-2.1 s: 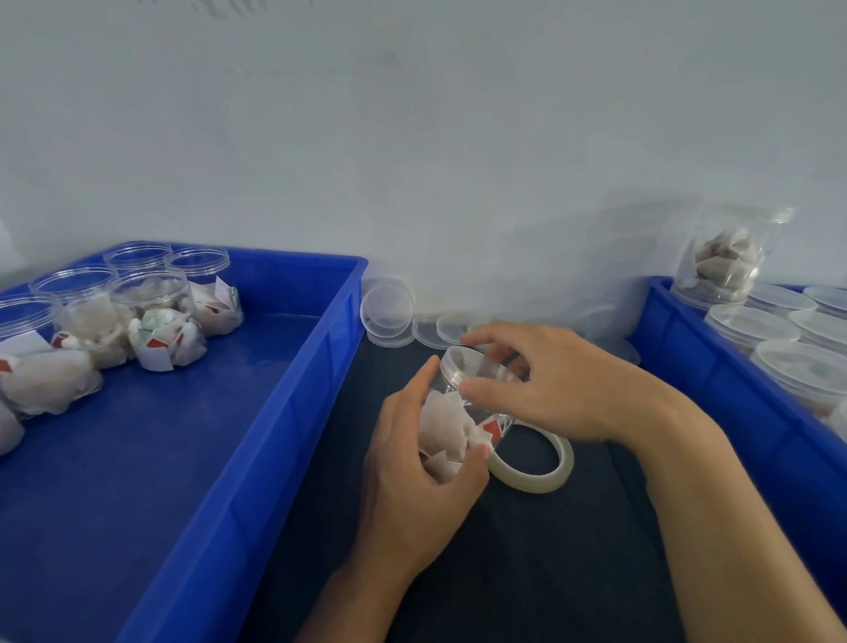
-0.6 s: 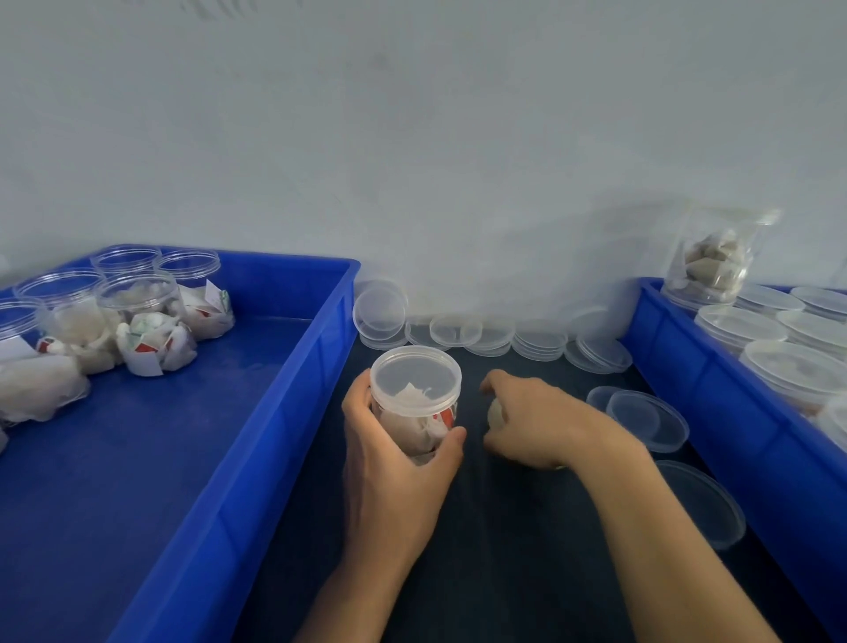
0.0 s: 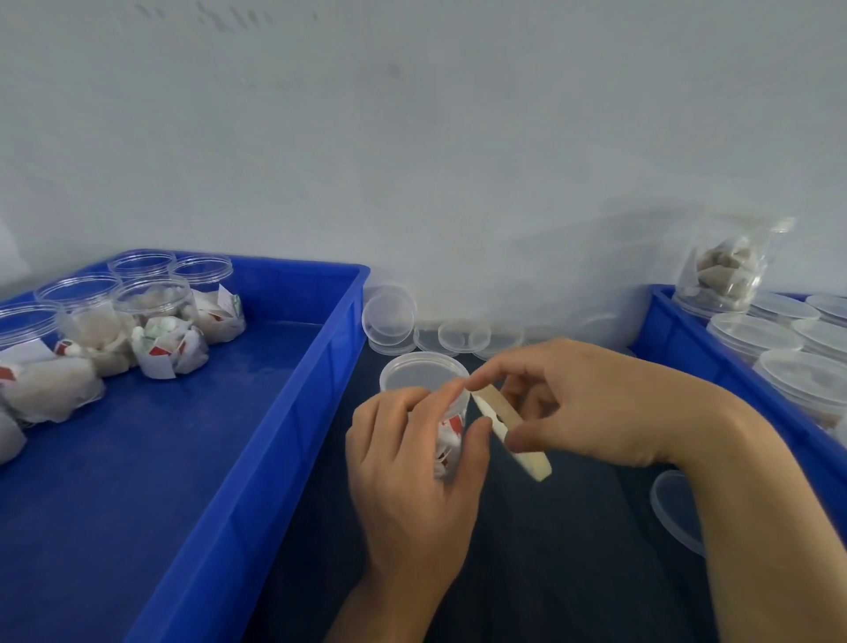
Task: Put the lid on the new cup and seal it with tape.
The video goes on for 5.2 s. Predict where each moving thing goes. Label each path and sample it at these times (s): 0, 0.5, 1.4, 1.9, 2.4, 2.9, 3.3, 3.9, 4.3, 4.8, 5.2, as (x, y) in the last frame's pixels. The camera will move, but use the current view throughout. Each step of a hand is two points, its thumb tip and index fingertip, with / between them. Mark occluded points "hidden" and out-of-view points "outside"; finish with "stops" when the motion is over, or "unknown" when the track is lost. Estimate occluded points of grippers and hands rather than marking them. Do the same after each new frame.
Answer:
clear plastic cup of tea bags: (434, 424) (432, 426) (424, 427) (425, 427) (421, 428) (423, 430) (424, 428) (428, 447) (429, 446) (428, 448) (419, 451)
roll of clear yellowish tape: (511, 432) (518, 424) (486, 419) (496, 433) (492, 399) (513, 430) (527, 428) (522, 413) (520, 417) (516, 420) (499, 410)
left hand: (478, 415)/(456, 387) (483, 414)/(474, 399) (452, 412)/(454, 417) (465, 408)/(464, 412) (439, 394)/(436, 400) (442, 406)/(436, 411) (428, 425)/(410, 396) (456, 420)/(379, 339) (473, 409)/(391, 353) (457, 400)/(391, 359) (432, 398)/(388, 368)
right hand: (499, 444)/(459, 390) (482, 452)/(448, 381) (477, 426)/(422, 375) (469, 436)/(435, 406) (458, 396)/(447, 403) (458, 399)/(465, 420) (471, 404)/(473, 420) (470, 384)/(463, 397) (468, 379)/(466, 395) (464, 380)/(464, 399) (461, 375)/(468, 400)

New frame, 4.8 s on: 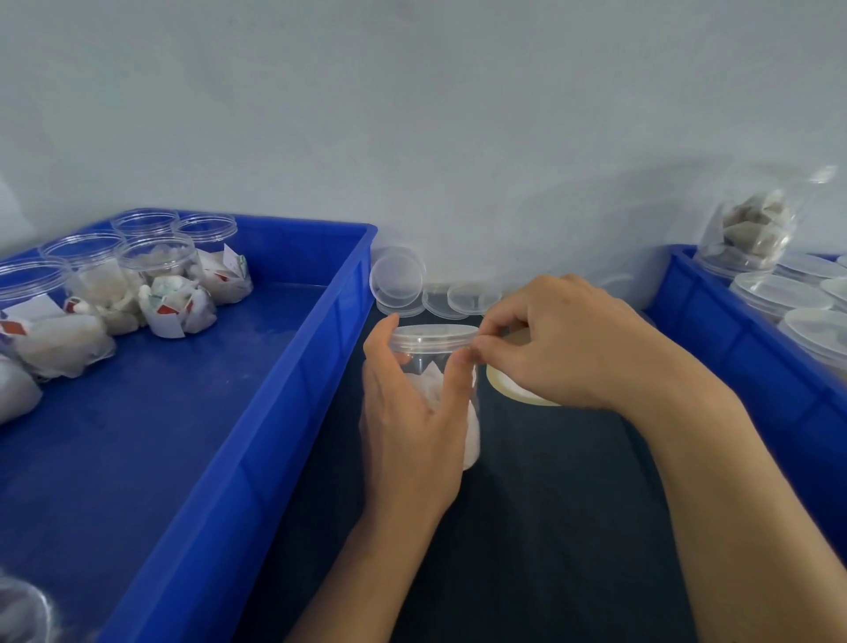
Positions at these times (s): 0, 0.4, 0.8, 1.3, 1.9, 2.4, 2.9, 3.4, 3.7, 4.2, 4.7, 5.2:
clear plastic cup of tea bags: (438, 402) (429, 404) (423, 401) (436, 405) (443, 407) (432, 410) (440, 417) (437, 409) (429, 413) (428, 414) (432, 415) (421, 411)
translucent round plastic lid: (435, 337) (421, 338) (408, 336) (420, 338) (434, 339) (424, 341) (435, 345) (431, 339) (420, 344) (420, 345) (428, 345) (416, 343)
roll of clear yellowish tape: (528, 375) (511, 364) (493, 352) (492, 351) (503, 359) hidden hidden hidden hidden hidden hidden hidden
left hand: (469, 353)/(400, 313) (442, 350)/(397, 322) (416, 341)/(389, 336) (423, 343)/(407, 338) (442, 344)/(405, 349) (422, 342)/(400, 352) (416, 343)/(416, 359) (400, 335)/(402, 334) (429, 338)/(394, 324) (422, 337)/(399, 330) (440, 342)/(396, 338) (429, 338)/(401, 343)
right hand: (475, 334)/(475, 354) (472, 329)/(479, 354) (466, 314)/(461, 317) (467, 315)/(460, 321) (471, 329)/(452, 341) (469, 328)/(451, 332) (461, 338)/(444, 341) (460, 338)/(441, 350) (464, 341)/(434, 348) (465, 342)/(443, 333) (460, 345)/(433, 342) (455, 339)/(431, 343)

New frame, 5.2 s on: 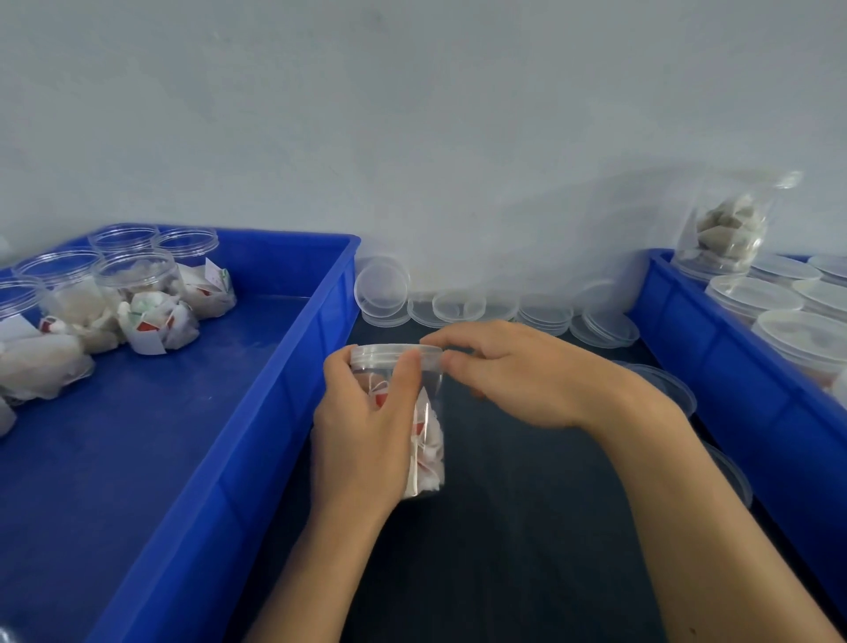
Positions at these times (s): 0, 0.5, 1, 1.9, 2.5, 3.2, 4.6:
left hand: (409, 351)/(383, 355) (396, 349)/(385, 357) (407, 355)/(370, 349) (399, 354)/(386, 358) (397, 355)/(385, 365) (412, 356)/(396, 370) (414, 354)/(388, 338)
right hand: (435, 350)/(412, 354) (434, 352)/(415, 339) (436, 357)/(412, 362) (440, 354)/(415, 345) (442, 357)/(460, 396) (439, 360)/(416, 352) (449, 361)/(423, 340)

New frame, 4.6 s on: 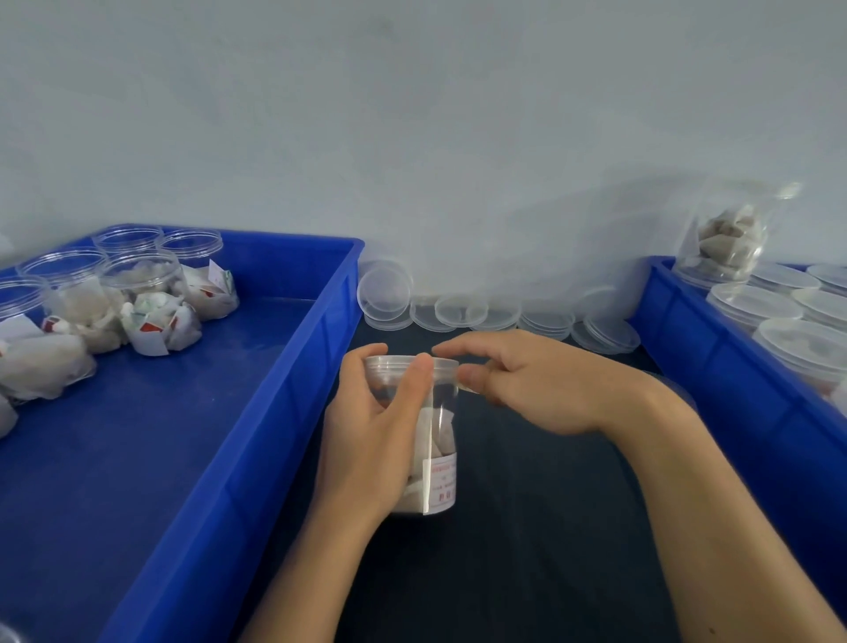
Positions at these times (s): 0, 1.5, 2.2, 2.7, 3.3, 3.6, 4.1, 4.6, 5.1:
clear plastic cup of tea bags: (414, 437) (430, 443) (435, 440) (421, 438) (436, 437) (420, 426) (421, 433) (439, 433) (432, 451)
translucent round plastic lid: (412, 366) (426, 369) (434, 368) (417, 367) (429, 365) (417, 357) (415, 362) (433, 361) (422, 374)
roll of clear yellowish tape: (487, 383) (503, 396) (511, 396) (496, 393) (530, 413) hidden hidden hidden hidden
left hand: (421, 359)/(394, 342) (440, 362)/(418, 357) (439, 357)/(412, 370) (432, 352)/(404, 372) (445, 361)/(423, 367) (427, 367)/(381, 332) (426, 369)/(393, 343) (442, 365)/(403, 347) (412, 361)/(417, 354)
right hand: (455, 365)/(428, 345) (463, 370)/(447, 377) (454, 365)/(476, 408) (457, 361)/(452, 391) (461, 366)/(499, 405) (450, 361)/(484, 400) (451, 363)/(442, 372) (446, 371)/(457, 392) (458, 375)/(449, 376)

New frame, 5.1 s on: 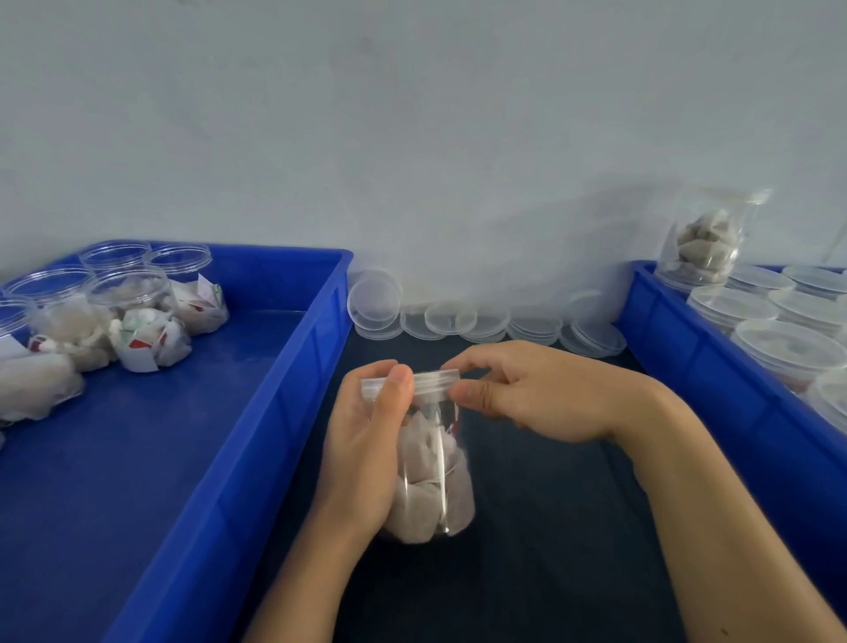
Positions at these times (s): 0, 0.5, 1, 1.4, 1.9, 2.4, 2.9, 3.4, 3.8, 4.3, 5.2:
clear plastic cup of tea bags: (422, 460) (438, 447) (426, 468) (423, 455) (403, 452) (401, 461) (412, 476) (408, 484) (411, 490) (440, 489) (454, 495)
translucent round plastic lid: (410, 384) (424, 376) (419, 385) (413, 375) (402, 371) (403, 383) (413, 393) (412, 397) (413, 401) (427, 388) (457, 412)
roll of clear yellowish tape: hidden (500, 388) (516, 417) (530, 443) (523, 467) (525, 463) (517, 420) (515, 420) (517, 418) (541, 414) (516, 431)
left hand: (399, 373)/(406, 365) (456, 390)/(402, 349) (432, 389)/(424, 389) (454, 401)/(412, 363) (455, 394)/(399, 360) (457, 395)/(398, 369) (469, 408)/(406, 373) (456, 401)/(415, 395) (453, 407)/(414, 400) (436, 397)/(474, 423) (443, 410)/(450, 399)
right hand: (445, 384)/(437, 385) (442, 385)/(471, 406) (443, 391)/(450, 400) (439, 385)/(477, 363) (449, 389)/(488, 462) (466, 403)/(522, 460) (473, 387)/(531, 430) (482, 394)/(539, 436) (479, 401)/(528, 434) (543, 377)/(586, 426) (477, 464)/(482, 476)

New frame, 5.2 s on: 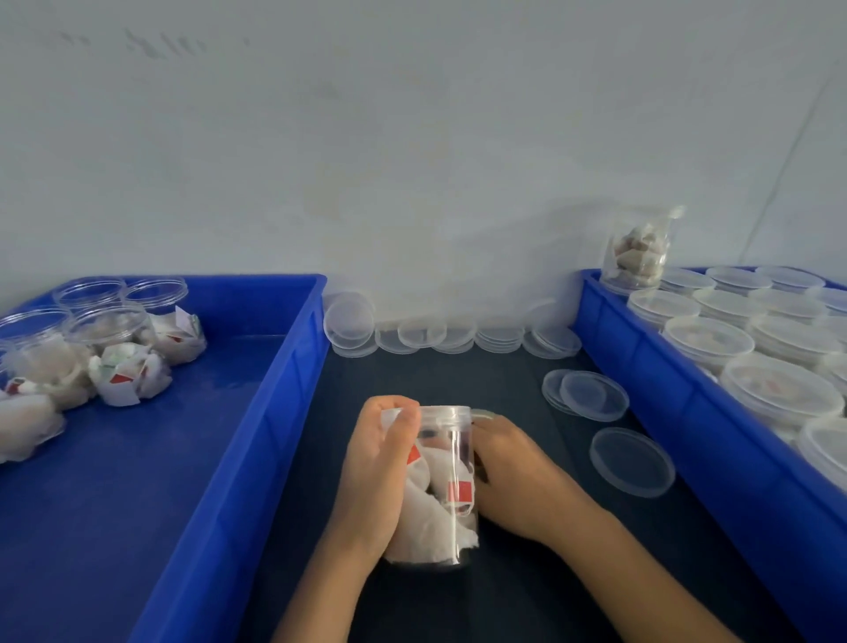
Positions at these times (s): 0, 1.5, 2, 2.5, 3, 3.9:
clear plastic cup of tea bags: (430, 488) (610, 358) (764, 278) (749, 299) (756, 315) (756, 315)
translucent round plastic lid: (426, 415) hidden (798, 214) (780, 235) (789, 254) (789, 254)
left hand: (416, 416)/(424, 406) (647, 376)/(563, 317) (784, 306)/(731, 255) (740, 328)/(666, 260) (407, 436)/(405, 423) (407, 496)/(417, 505)
right hand: (452, 463)/(458, 473) (539, 307)/(585, 273) (718, 235)/(767, 206) (706, 237)/(757, 216) (496, 374)/(503, 374) (447, 509)/(441, 529)

